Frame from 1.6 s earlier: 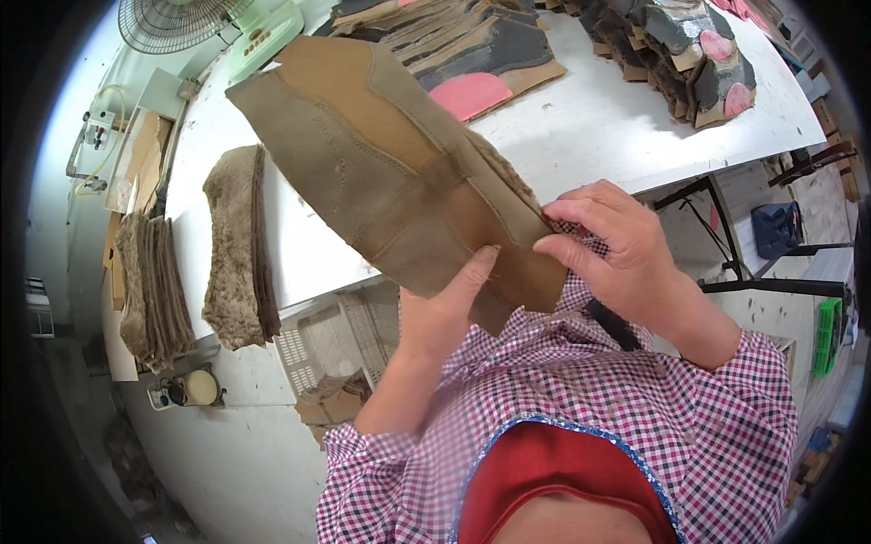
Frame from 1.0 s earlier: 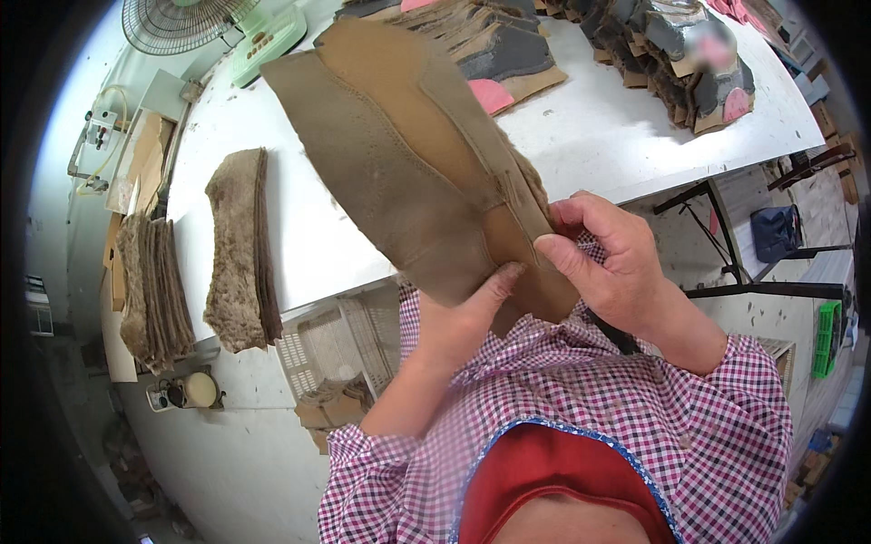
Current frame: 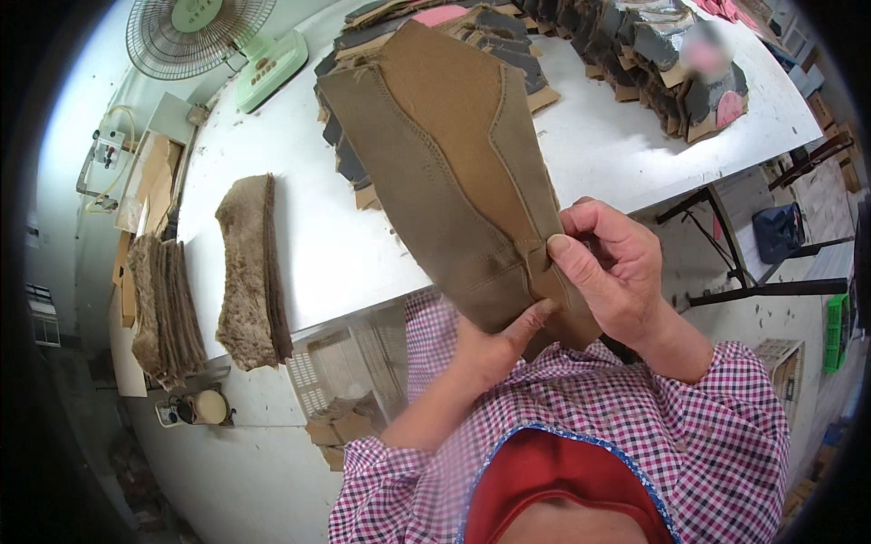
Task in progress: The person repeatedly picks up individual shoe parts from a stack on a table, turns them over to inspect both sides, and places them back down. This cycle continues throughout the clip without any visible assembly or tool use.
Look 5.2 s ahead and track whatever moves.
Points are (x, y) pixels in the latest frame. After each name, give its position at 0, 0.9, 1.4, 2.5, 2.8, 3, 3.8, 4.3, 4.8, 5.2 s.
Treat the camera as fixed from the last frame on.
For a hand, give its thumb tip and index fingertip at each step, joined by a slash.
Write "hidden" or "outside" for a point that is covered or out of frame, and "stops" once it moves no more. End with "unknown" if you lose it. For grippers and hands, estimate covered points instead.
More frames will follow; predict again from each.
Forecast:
fur-lined brown shoe upper: (470, 204) (506, 177) (504, 214) (492, 219) (503, 211) (503, 211) (532, 208) (547, 213) (556, 223) (530, 219)
left hand: (548, 303)/(536, 275) (526, 311)/(510, 273) (498, 263)/(478, 239) (406, 217)/(400, 216) (402, 216)/(396, 213) (399, 216)/(395, 212) (501, 197)/(490, 161) (534, 201)/(520, 173) (524, 204)/(511, 185) (517, 186)/(517, 176)
right hand: (557, 245)/(557, 241) (604, 84)/(583, 79) (576, 160)/(575, 163) (551, 205)/(524, 179) (448, 244)/(444, 199) (452, 249)/(447, 199) (569, 186)/(568, 135) (627, 194)/(630, 170) (641, 218)/(642, 192) (609, 186)/(617, 174)

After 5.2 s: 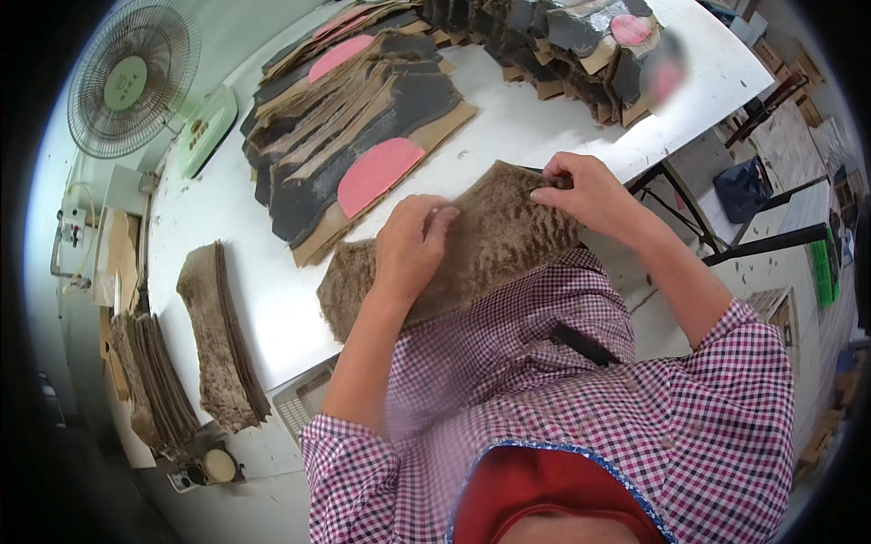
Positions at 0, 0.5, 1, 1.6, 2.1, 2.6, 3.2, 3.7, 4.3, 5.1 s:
fur-lined brown shoe upper: (460, 252) (447, 254) (448, 250) (443, 249) (283, 264) (216, 340) stops
fur-lined brown shoe upper: (367, 160) (367, 160) (367, 160) (367, 160) (367, 160) (367, 160) (369, 158) (475, 196) (387, 238) (425, 275)
right hand: (544, 195)/(551, 180) (504, 153)/(524, 159) (513, 148)/(525, 146) (492, 211)/(480, 168) (539, 138)/(536, 119) (513, 156)/(513, 136) (367, 160)/(385, 173) (493, 179)/(471, 173) (438, 280)/(424, 236) (446, 236)/(438, 238)

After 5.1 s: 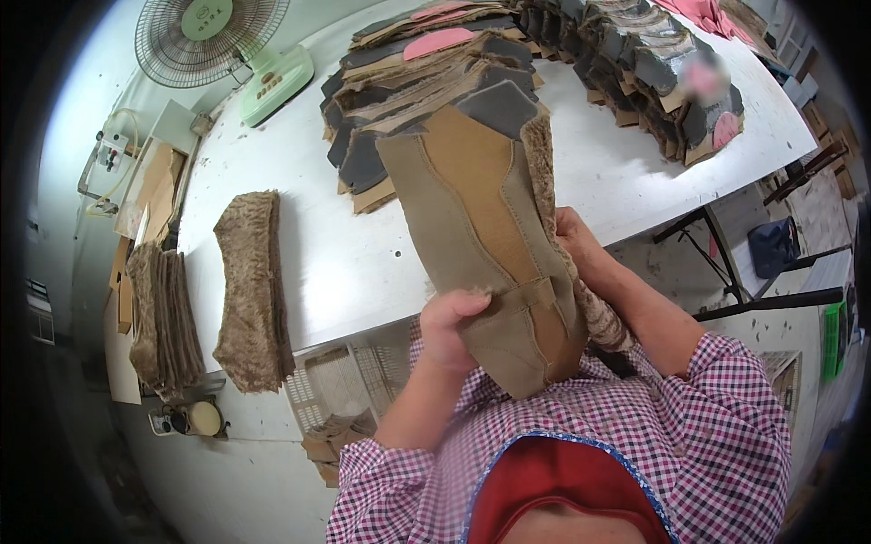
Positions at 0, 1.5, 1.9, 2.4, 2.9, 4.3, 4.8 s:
fur-lined brown shoe upper: (497, 258) (478, 261) (482, 277) (492, 277) (503, 300) (480, 292) (485, 310)
left hand: (470, 297)/(500, 248) (448, 299)/(481, 250) (403, 236)/(431, 208) (417, 268)/(449, 230) (440, 288)/(470, 243) (435, 298)/(464, 253) (459, 302)/(488, 264)
right hand: (523, 226)/(512, 228) (556, 248)/(556, 241) (550, 270)/(548, 267) (536, 165)/(491, 175) (491, 227)/(487, 234) (530, 292)/(539, 274) (534, 289)/(542, 280)

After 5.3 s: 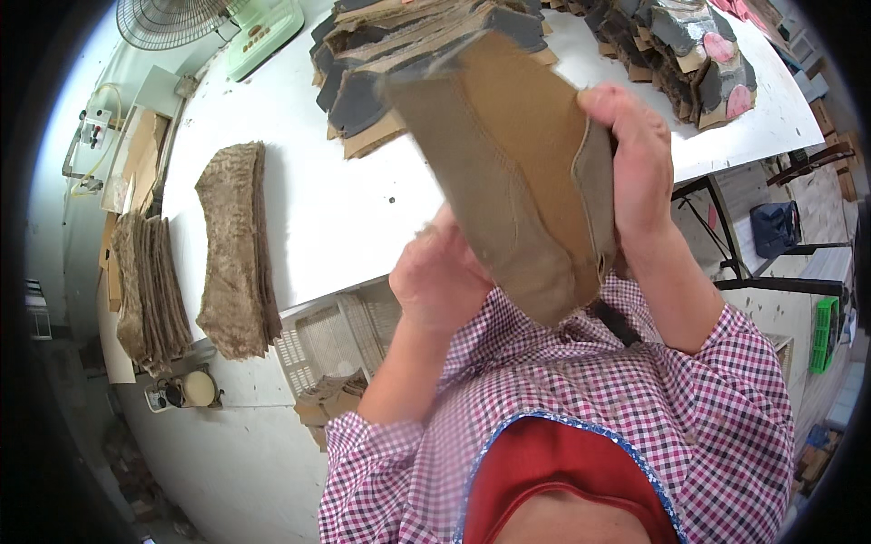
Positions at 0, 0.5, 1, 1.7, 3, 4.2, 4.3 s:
fur-lined brown shoe upper: (524, 190) (538, 198) (552, 195) (488, 204) (429, 175) (418, 193) (417, 195)
left hand: (444, 239)/(491, 190) (513, 257)/(517, 227) (555, 312)/(561, 250) (492, 313)/(502, 239) (487, 284)/(484, 227) (489, 261)/(466, 221) (489, 260)/(466, 219)
right hand: (587, 102)/(591, 137) (611, 82)/(589, 88) (608, 74)/(577, 70) (587, 150)/(573, 146) (569, 258)/(577, 239) (557, 272)/(567, 265) (557, 273)/(568, 265)

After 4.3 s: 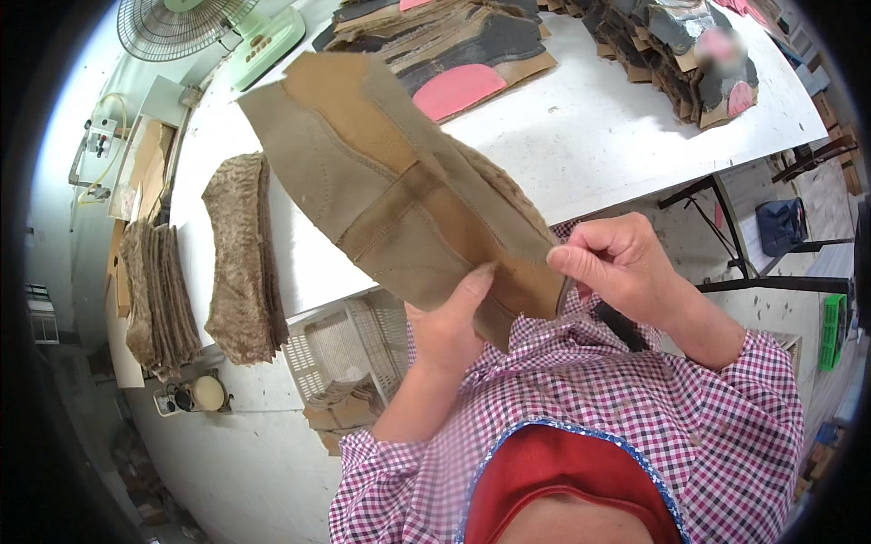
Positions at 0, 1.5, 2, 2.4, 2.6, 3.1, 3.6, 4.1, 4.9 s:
fur-lined brown shoe upper: (415, 204) (440, 171) (494, 167) (529, 173) (519, 143) (523, 204) (514, 199) (513, 204) (540, 192)
left hand: (487, 267)/(464, 226) (530, 283)/(513, 245) (560, 280)/(542, 251) (568, 295)/(556, 266) (525, 292)/(513, 263) (502, 263)/(479, 231) (396, 222)/(409, 205) (407, 202)/(402, 209) (506, 176)/(500, 144)
right hand: (556, 278)/(567, 270) (560, 243)/(559, 235) (568, 192)/(559, 185) (619, 96)/(606, 86) (655, 85)/(635, 70) (579, 143)/(589, 142) (537, 209)/(520, 183) (535, 218)/(519, 184) (524, 229)/(514, 192)

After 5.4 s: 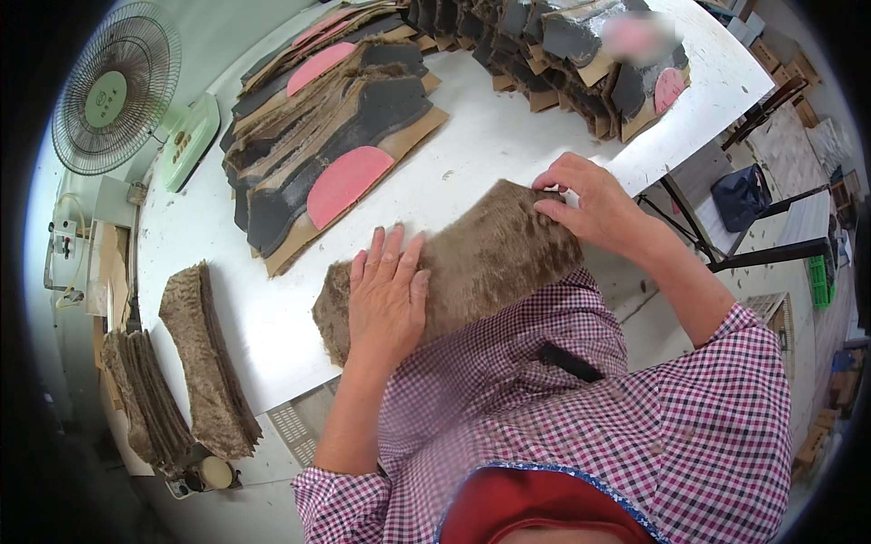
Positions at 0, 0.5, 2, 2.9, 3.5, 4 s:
fur-lined brown shoe upper: (456, 272) (456, 279) (439, 279) stops
left hand: (420, 273)/(416, 236) (424, 277)/(421, 238) (531, 237)/(523, 192) (495, 286)/(446, 220) stops
right hand: (546, 206)/(546, 189) (557, 233)/(567, 222) (538, 195)/(524, 166) (450, 209)/(446, 208) (441, 184)/(440, 178) (448, 220)/(440, 215)

